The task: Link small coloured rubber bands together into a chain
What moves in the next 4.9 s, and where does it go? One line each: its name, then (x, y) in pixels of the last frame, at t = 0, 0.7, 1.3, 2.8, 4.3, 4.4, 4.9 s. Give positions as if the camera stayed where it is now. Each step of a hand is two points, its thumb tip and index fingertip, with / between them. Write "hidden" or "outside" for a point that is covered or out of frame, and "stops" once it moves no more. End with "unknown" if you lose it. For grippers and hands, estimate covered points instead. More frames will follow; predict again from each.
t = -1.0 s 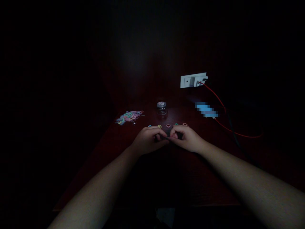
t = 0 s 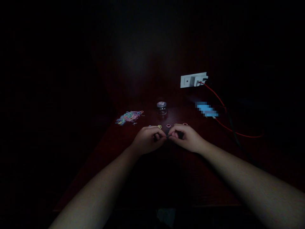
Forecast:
small yellow rubber band: (167, 137) (167, 136) (167, 136) (168, 136) (159, 136) (160, 135) (164, 138)
left hand: (165, 139)/(165, 138) (165, 139)/(165, 139) (164, 138)/(165, 138) (164, 137)/(165, 137) (157, 134)/(158, 135) (156, 134)/(158, 135) (161, 137)/(162, 137)

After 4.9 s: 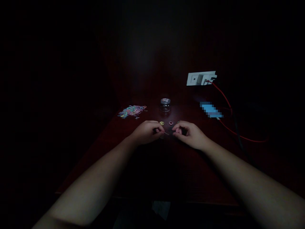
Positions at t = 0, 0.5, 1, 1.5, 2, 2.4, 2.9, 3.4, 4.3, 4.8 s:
small purple rubber band: hidden hidden hidden hidden hidden hidden hidden (134, 119) (168, 130) (171, 134)
left hand: (163, 132)/(164, 132) (167, 136)/(168, 137) (162, 133)/(163, 135) (159, 134)/(162, 134) (158, 130)/(162, 130) (135, 117)/(137, 116) (135, 122)/(135, 117) (135, 121)/(137, 118) (167, 131)/(165, 129) (169, 134)/(166, 132)
right hand: (174, 134)/(173, 131) (172, 137)/(171, 138) (175, 139)/(174, 140) (175, 134)/(175, 136) (175, 133)/(174, 135) (178, 126)/(178, 128) (180, 123)/(180, 126) (181, 122)/(181, 125) (172, 134)/(172, 128) (172, 134)/(172, 134)

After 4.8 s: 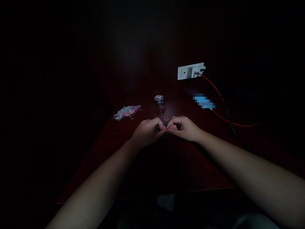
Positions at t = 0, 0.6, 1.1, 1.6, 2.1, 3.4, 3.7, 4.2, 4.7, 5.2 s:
right hand: (168, 130)/(168, 130) (184, 106)/(184, 110) (169, 127)/(168, 127) (170, 127)/(167, 124) (169, 128)/(167, 127) (169, 128)/(169, 129) stops

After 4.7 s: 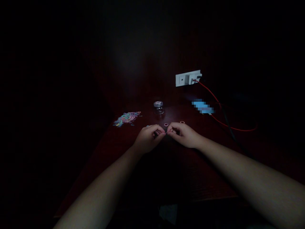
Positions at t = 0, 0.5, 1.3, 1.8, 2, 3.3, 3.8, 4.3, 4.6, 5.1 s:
small purple rubber band: (166, 133) (167, 134) (166, 133) (165, 134) (165, 133) (165, 131) (165, 132) (166, 133) (167, 134) (174, 134)
right hand: (169, 134)/(169, 135) (168, 133)/(170, 134) (168, 134)/(170, 135) (167, 134)/(167, 137) (167, 134)/(167, 136) (169, 131)/(166, 133) (168, 133)/(167, 135) (169, 133)/(168, 134) (169, 134)/(168, 136) (177, 131)/(175, 133)

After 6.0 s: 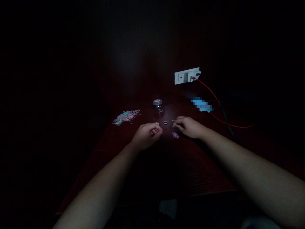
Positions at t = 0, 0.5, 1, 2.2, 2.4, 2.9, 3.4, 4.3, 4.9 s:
small blue rubber band: hidden hidden (131, 125) (165, 131) stops
left hand: (162, 133)/(162, 133) (127, 126)/(126, 122) (132, 127)/(133, 124) (163, 133)/(161, 131) (163, 133)/(161, 131) (162, 133)/(161, 131) (162, 133)/(162, 132) stops
right hand: (176, 126)/(172, 128) (177, 121)/(174, 123) (177, 120)/(175, 122) (168, 132)/(166, 133) (168, 132)/(167, 133) (168, 132)/(168, 133) stops

